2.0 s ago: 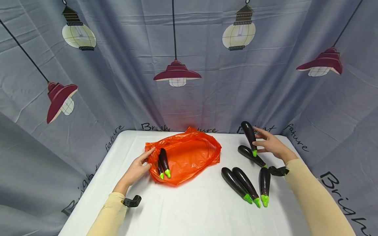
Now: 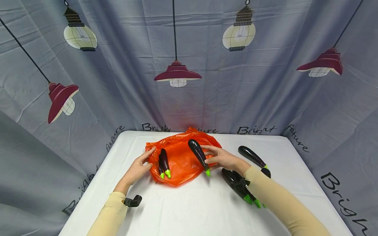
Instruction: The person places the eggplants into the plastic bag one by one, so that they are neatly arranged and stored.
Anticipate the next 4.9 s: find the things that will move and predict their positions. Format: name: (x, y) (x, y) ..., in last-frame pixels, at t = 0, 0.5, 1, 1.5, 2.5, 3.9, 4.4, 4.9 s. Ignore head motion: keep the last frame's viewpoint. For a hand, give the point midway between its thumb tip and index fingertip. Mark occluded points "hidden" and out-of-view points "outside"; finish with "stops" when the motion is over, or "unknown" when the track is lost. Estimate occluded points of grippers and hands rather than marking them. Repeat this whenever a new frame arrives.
dark purple eggplant with green stem: (198, 155) (188, 159) (180, 160) (176, 158) (172, 159) stops
right hand: (205, 154) (194, 159) (187, 159) (182, 157) (177, 158) (182, 159) (190, 157) (202, 153)

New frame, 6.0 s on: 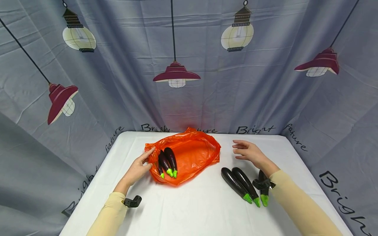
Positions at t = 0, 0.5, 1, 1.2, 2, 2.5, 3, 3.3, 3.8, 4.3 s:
right hand: (237, 146) (247, 144) (252, 144) (253, 145) (256, 150) (258, 153) stops

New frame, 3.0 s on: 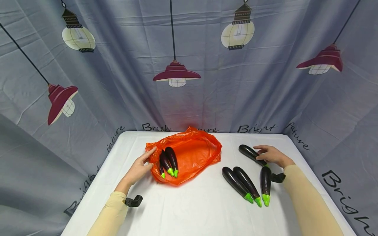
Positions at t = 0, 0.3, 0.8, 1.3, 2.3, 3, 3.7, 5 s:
dark purple eggplant with green stem: (253, 155) (252, 155) (252, 155) (252, 155) (252, 154) (252, 154) (249, 143) (227, 144)
right hand: (260, 154) (260, 154) (259, 155) (259, 155) (259, 155) (259, 155) (255, 143) (233, 144)

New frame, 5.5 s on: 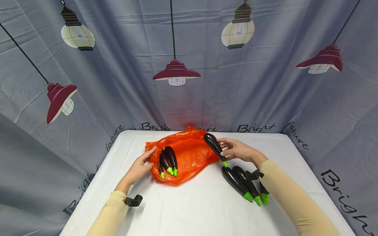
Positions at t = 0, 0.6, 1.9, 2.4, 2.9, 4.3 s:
dark purple eggplant with green stem: (216, 147) (203, 153) (187, 156) (184, 154) (181, 154) (179, 156)
right hand: (222, 148) (210, 153) (192, 156) (189, 155) (186, 155) (184, 155)

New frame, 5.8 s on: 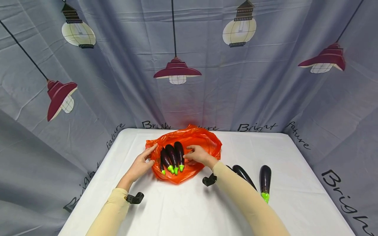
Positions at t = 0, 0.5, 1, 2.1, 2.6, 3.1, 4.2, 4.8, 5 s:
right hand: (188, 153) (192, 152) (200, 149) (243, 148) (258, 155) (272, 165) (275, 178) (273, 180) (273, 180)

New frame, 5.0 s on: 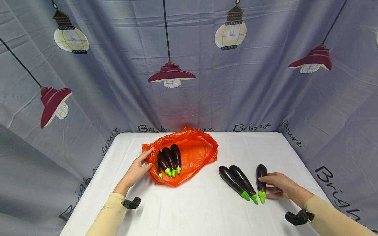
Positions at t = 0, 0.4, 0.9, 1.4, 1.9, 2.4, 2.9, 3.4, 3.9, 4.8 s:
dark purple eggplant with green stem: (262, 182) (261, 182) (261, 182) (261, 182) (262, 181) (261, 162) (250, 150) (233, 146) (220, 144) (200, 151)
right hand: (269, 179) (268, 180) (267, 179) (268, 179) (269, 177) (269, 160) (256, 146) (240, 141) (225, 140) (205, 147)

